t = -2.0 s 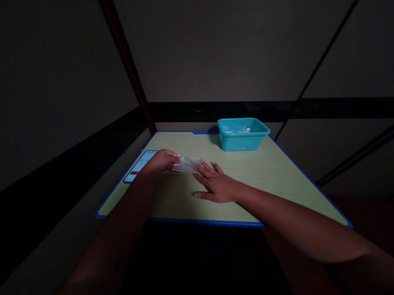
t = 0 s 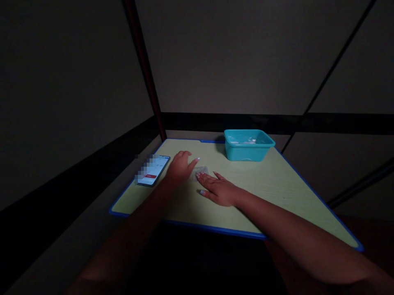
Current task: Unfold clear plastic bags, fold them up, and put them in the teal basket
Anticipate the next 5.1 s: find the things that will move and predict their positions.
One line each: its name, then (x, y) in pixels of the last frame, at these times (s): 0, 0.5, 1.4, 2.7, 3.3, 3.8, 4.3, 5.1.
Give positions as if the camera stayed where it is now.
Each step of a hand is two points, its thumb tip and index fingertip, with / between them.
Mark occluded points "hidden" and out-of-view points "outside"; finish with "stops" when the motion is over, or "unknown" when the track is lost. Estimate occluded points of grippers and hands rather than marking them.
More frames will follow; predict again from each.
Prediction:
left hand: (196, 161)/(193, 157) (204, 175)/(198, 164) (200, 171)/(198, 161) (205, 171)/(206, 159) (215, 173)/(207, 162) (202, 169)/(191, 159) (214, 176)/(210, 164) (207, 172)/(201, 161)
right hand: (201, 193)/(196, 177) (201, 196)/(200, 178) (201, 185)/(202, 168) (206, 175)/(203, 165) (207, 177)/(203, 164) (207, 175)/(204, 163) (207, 178)/(203, 165) (205, 175)/(204, 163)

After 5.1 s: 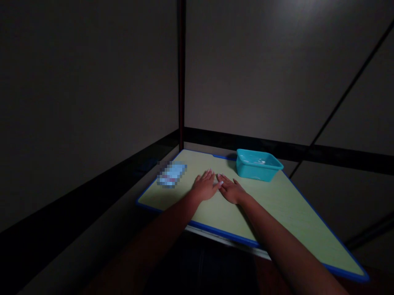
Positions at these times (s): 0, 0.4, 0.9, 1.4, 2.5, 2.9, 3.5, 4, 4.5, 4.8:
left hand: (220, 182)/(215, 173) (217, 182)/(208, 173) (228, 190)/(223, 176) (223, 185)/(213, 175) (215, 177)/(208, 179) (221, 183)/(220, 174) (222, 182)/(215, 174) (226, 188)/(223, 177) (215, 184)/(208, 175) (216, 186)/(211, 173)

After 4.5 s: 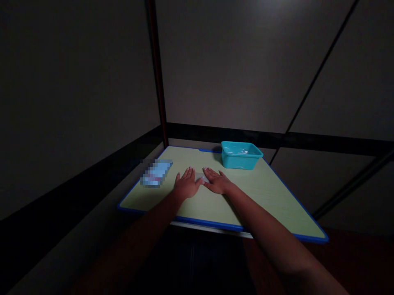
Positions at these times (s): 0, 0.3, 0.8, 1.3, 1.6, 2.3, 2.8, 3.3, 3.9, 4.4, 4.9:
clear plastic bag: (200, 178) (200, 178) (203, 179) (200, 179) (201, 178) (202, 178) (202, 179) (211, 181) (214, 183) stops
left hand: (202, 178)/(195, 170) (203, 179)/(197, 167) (207, 181)/(199, 171) (196, 175)/(193, 167) (198, 179)/(200, 172) (198, 181)/(202, 176) (197, 176)/(198, 174) (206, 186)/(208, 181) (207, 189)/(212, 183) (207, 191)/(211, 183) (209, 195)/(215, 185)
right hand: (202, 182)/(203, 169) (202, 182)/(203, 169) (202, 182)/(202, 169) (206, 172)/(206, 163) (231, 157)/(222, 154) (217, 162)/(209, 162) (212, 163)/(207, 169) (222, 157)/(216, 169) (220, 169)/(223, 171) (224, 181)/(220, 172) (223, 177)/(222, 170)

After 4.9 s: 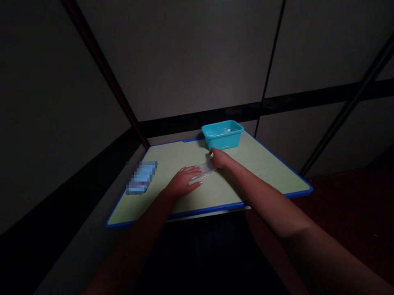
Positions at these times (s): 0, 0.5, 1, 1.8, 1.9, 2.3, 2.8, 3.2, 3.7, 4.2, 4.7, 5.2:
clear plastic bag: (204, 170) (203, 170) (205, 170) (201, 168) (201, 168) (203, 167) (202, 168) (195, 171) (193, 170) (196, 171) stops
left hand: (200, 183)/(204, 173) (201, 184)/(204, 173) (201, 185)/(204, 174) (201, 184)/(204, 173) (201, 184)/(204, 173) (201, 184)/(205, 175) (202, 184)/(205, 175) (189, 163)/(192, 163) (188, 160)/(196, 162) (184, 157)/(196, 167) (187, 160)/(194, 167) (191, 169)/(194, 171)
right hand: (211, 162)/(209, 155) (208, 163)/(210, 159) (210, 162)/(216, 166) (202, 159)/(203, 160) (203, 159)/(204, 160) (205, 160)/(206, 161) (204, 159)/(205, 161) (201, 161)/(201, 162) (196, 162)/(198, 165) (200, 162)/(200, 166) (199, 172)/(194, 161) (198, 173)/(190, 162)

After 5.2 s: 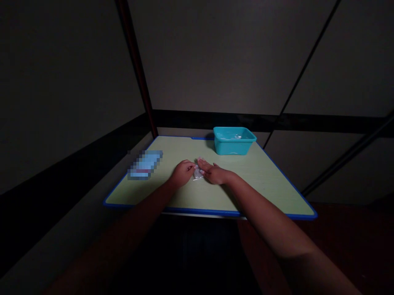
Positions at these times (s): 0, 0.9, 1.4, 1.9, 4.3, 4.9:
left hand: (195, 167)/(198, 170) (195, 185)/(198, 175) (196, 185)/(200, 176) (191, 179)/(195, 176) (195, 150)/(199, 151) (201, 175)/(198, 163)
right hand: (201, 172)/(196, 160) (196, 179)/(195, 162) (205, 176)/(196, 166) (198, 172)/(193, 159) unknown

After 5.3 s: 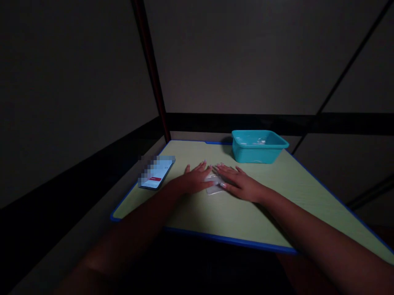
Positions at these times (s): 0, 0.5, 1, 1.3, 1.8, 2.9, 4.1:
left hand: (215, 181)/(213, 168) (212, 186)/(207, 180) (213, 185)/(209, 177) (210, 191)/(209, 178) (208, 172)/(204, 170) (214, 187)/(206, 158) (213, 189)/(205, 159)

